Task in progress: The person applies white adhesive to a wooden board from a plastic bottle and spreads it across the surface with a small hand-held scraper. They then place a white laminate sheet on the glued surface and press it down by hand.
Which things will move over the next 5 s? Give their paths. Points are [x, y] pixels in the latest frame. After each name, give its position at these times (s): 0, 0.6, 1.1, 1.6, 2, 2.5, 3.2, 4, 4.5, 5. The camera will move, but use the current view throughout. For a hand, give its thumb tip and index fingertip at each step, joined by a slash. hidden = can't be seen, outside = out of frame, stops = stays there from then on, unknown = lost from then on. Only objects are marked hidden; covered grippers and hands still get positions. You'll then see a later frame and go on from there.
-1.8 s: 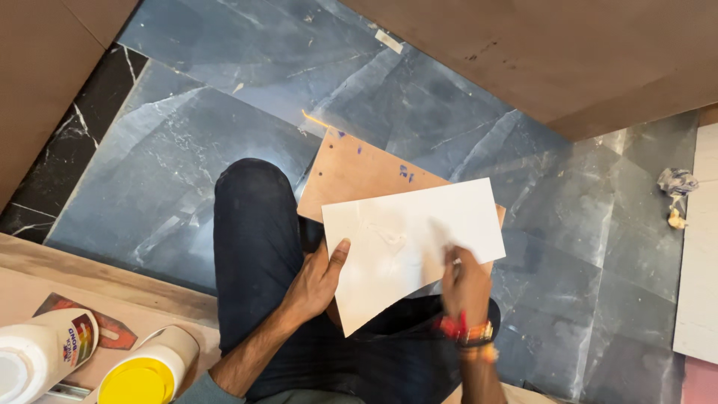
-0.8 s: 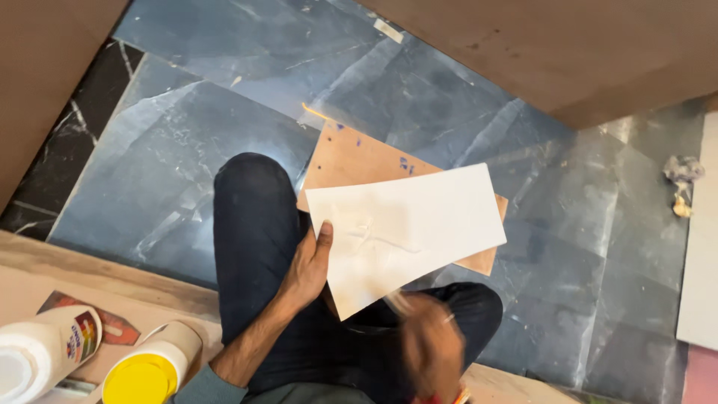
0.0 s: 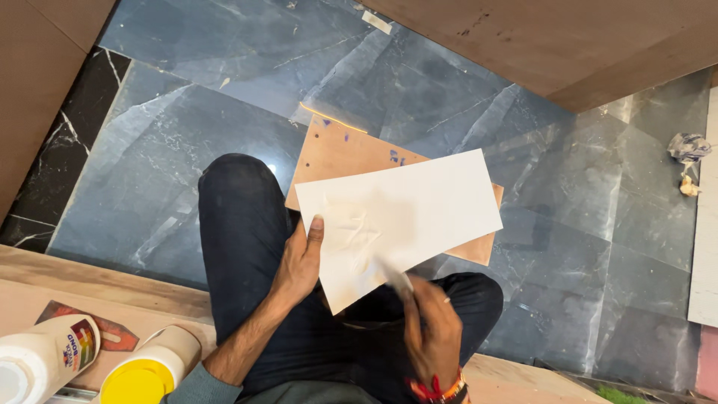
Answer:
white laminate sheet: [395, 221] [393, 218] [389, 212] [397, 222] [397, 223] [398, 219] [401, 253] [415, 258] [414, 249] [404, 113]
small white scraper card: [393, 275] [386, 261] [399, 270] [378, 311] [458, 204] [391, 257] [456, 269] [470, 273] [462, 266] [483, 129]
left hand: [318, 219]/[323, 210] [313, 216]/[320, 203] [311, 215]/[321, 208] [314, 220]/[320, 210] [310, 233]/[319, 225] [306, 236]/[320, 228] [291, 277]/[314, 267] [363, 235]/[363, 249] [382, 198]/[377, 228] [352, 98]/[377, 109]
right hand: [401, 296]/[399, 281] [406, 283]/[405, 270] [418, 296]/[411, 280] [405, 320]/[401, 303] [463, 213]/[463, 203] [400, 282]/[401, 266] [475, 272]/[463, 265] [483, 275]/[467, 262] [478, 266]/[467, 259] [488, 136]/[487, 130]

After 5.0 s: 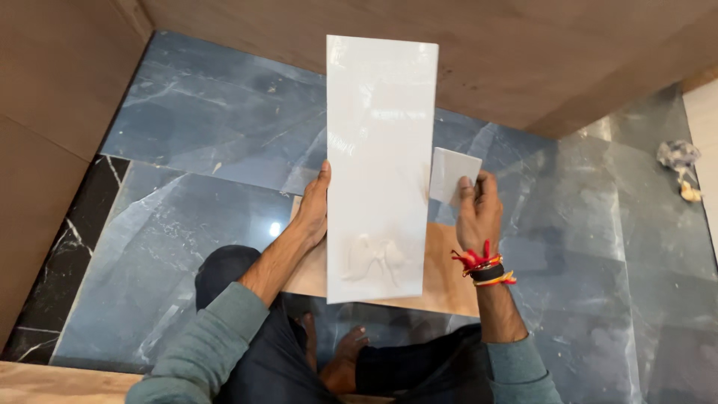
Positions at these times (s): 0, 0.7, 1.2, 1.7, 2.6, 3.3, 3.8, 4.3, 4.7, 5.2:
white laminate sheet: [379, 171] [377, 136] [364, 110] [361, 109] [365, 110] [360, 112] [372, 107] [373, 110] [368, 105] [352, 93]
small white scraper card: [454, 177] [349, 237] [365, 246] [396, 264] [359, 192] [429, 284] [390, 156] [378, 226] [411, 297] [400, 142]
left hand: [328, 164]/[354, 168] [327, 132]/[346, 140] [312, 107]/[336, 107] [308, 105]/[330, 104] [310, 107]/[329, 106] [305, 102]/[331, 102] [314, 98]/[340, 100] [315, 98]/[342, 100] [311, 86]/[338, 91] [295, 81]/[321, 87]
right hand: [460, 184]/[459, 177] [365, 248]/[348, 231] [380, 262]/[363, 246] [401, 294]/[389, 272] [372, 211]/[356, 193] [431, 303]/[420, 279] [398, 174]/[385, 157] [390, 240]/[376, 223] [411, 317]/[404, 293] [409, 163]/[396, 144]

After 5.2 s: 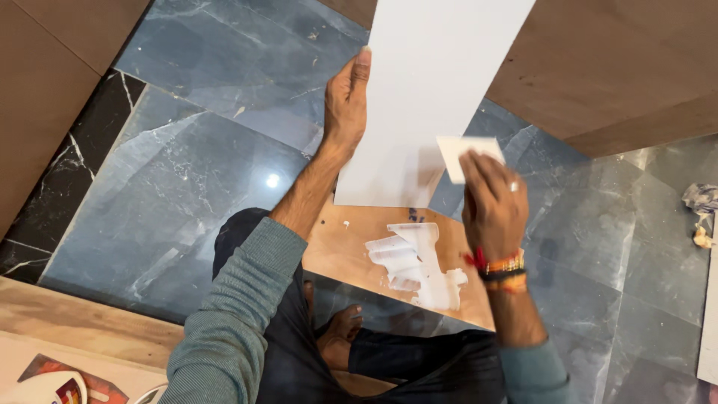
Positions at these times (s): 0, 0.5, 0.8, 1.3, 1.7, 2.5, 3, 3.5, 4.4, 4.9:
white laminate sheet: [426, 84] [432, 83] [427, 84] [427, 87] [345, 91] [200, 156] [202, 152] [189, 151] [164, 147] [93, 113]
small white scraper card: [468, 156] [426, 197] [424, 211] [475, 270] [471, 317] [331, 288] [305, 281] [360, 271] [342, 250] [469, 277]
left hand: [365, 55]/[387, 67] [366, 57]/[388, 58] [361, 57]/[387, 66] [353, 58]/[380, 67] [231, 46]/[280, 40] [91, 149]/[138, 140] [89, 143]/[130, 130] [78, 150]/[123, 136] [60, 166]/[96, 150] outside/[43, 140]
right hand: [471, 181]/[464, 158] [435, 215]/[423, 196] [437, 232]/[420, 212] [477, 292]/[477, 271] [468, 346]/[464, 323] [356, 315]/[329, 297] [326, 301]/[302, 288] [380, 301]/[355, 281] [363, 263]/[344, 251] [477, 293]/[491, 276]

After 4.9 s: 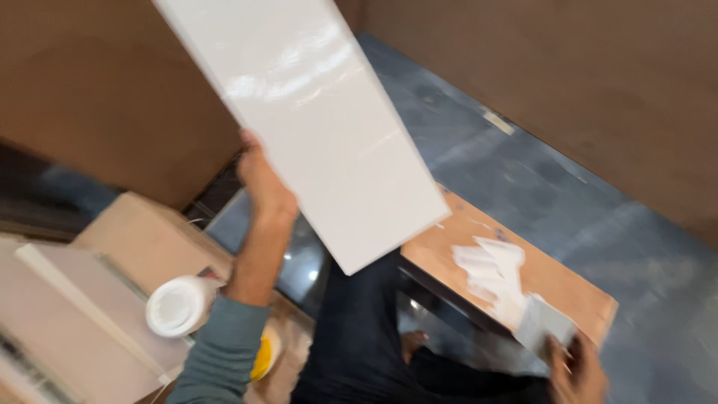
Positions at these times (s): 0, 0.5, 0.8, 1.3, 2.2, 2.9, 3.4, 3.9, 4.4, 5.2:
white laminate sheet: [309, 112] [379, 126] [516, 293] outside hidden hidden hidden hidden hidden hidden
small white scraper card: [544, 327] outside outside outside outside [508, 265] [501, 238] [435, 276] [499, 260] [487, 264]
wooden drawer board: [505, 273] [505, 273] [505, 273] [505, 273] [505, 273] [514, 275] [513, 282] [519, 287] stops
left hand: [246, 131]/[278, 123] [302, 148]/[335, 136] [495, 265]/[487, 267] outside [433, 216]/[418, 204] [435, 251]/[423, 245] [425, 227]/[421, 239] [405, 205]/[415, 207] [402, 200]/[413, 199] [397, 194]/[413, 194]
right hand: [552, 344]/[570, 332] outside outside outside outside [502, 267]/[510, 264] [487, 238]/[491, 241] [452, 293]/[456, 281] [493, 265]/[490, 269] [475, 273]/[480, 274]

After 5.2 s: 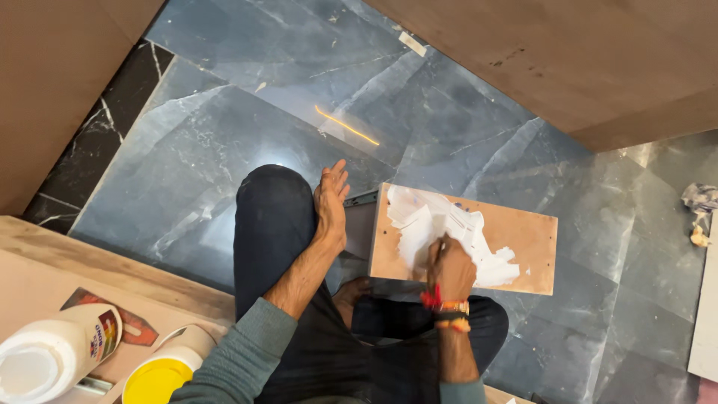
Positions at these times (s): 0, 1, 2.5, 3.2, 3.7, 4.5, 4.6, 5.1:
small white scraper card: [438, 232] [397, 212] [383, 273] [410, 249] [400, 251] [402, 263] [392, 259] [383, 262]
left hand: [325, 173]/[344, 164] [326, 168]/[344, 159] [369, 248]/[376, 253] [326, 230]/[346, 213] [301, 166]/[326, 165] [322, 174]/[340, 179] stops
right hand: [427, 245]/[432, 244] [409, 223]/[414, 217] [396, 295]/[384, 269] [407, 268]/[404, 248] [412, 267]/[413, 248] [406, 283]/[407, 263] [400, 282]/[400, 260] [386, 295]/[381, 273]

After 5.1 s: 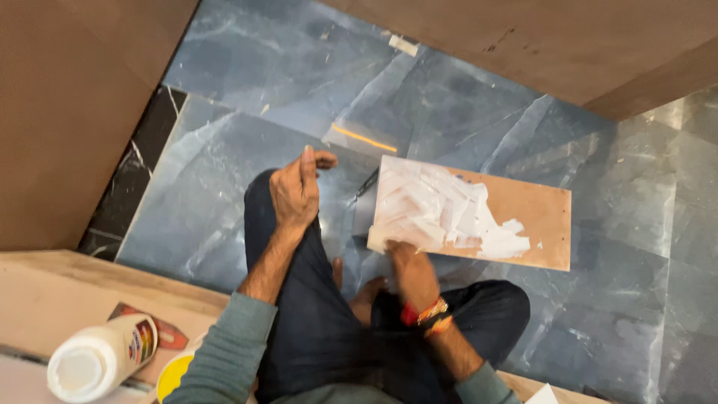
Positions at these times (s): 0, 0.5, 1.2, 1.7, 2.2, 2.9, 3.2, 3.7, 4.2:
small white scraper card: [387, 238] [399, 215] [416, 174] [442, 222] [456, 254] [516, 248] [418, 212] [428, 204] [400, 173]
wooden drawer board: [472, 214] [472, 214] [472, 214] [472, 214] [472, 214] [459, 221] [432, 217] [433, 202] [433, 202]
left hand: [310, 153]/[330, 160] [308, 148]/[330, 155] [315, 145]/[336, 153] [306, 145]/[334, 152] [314, 164]/[339, 171] [358, 226]/[368, 219] [309, 232]/[335, 215] [326, 254]/[340, 250] [356, 261]/[371, 260]
right hand: [393, 269]/[385, 248] [403, 243]/[397, 222] [431, 180]/[422, 168] [457, 241]/[436, 221] [483, 267]/[460, 248] [518, 258]/[515, 249] [440, 231]/[413, 221] [441, 219]/[426, 212] [406, 181]/[398, 179]

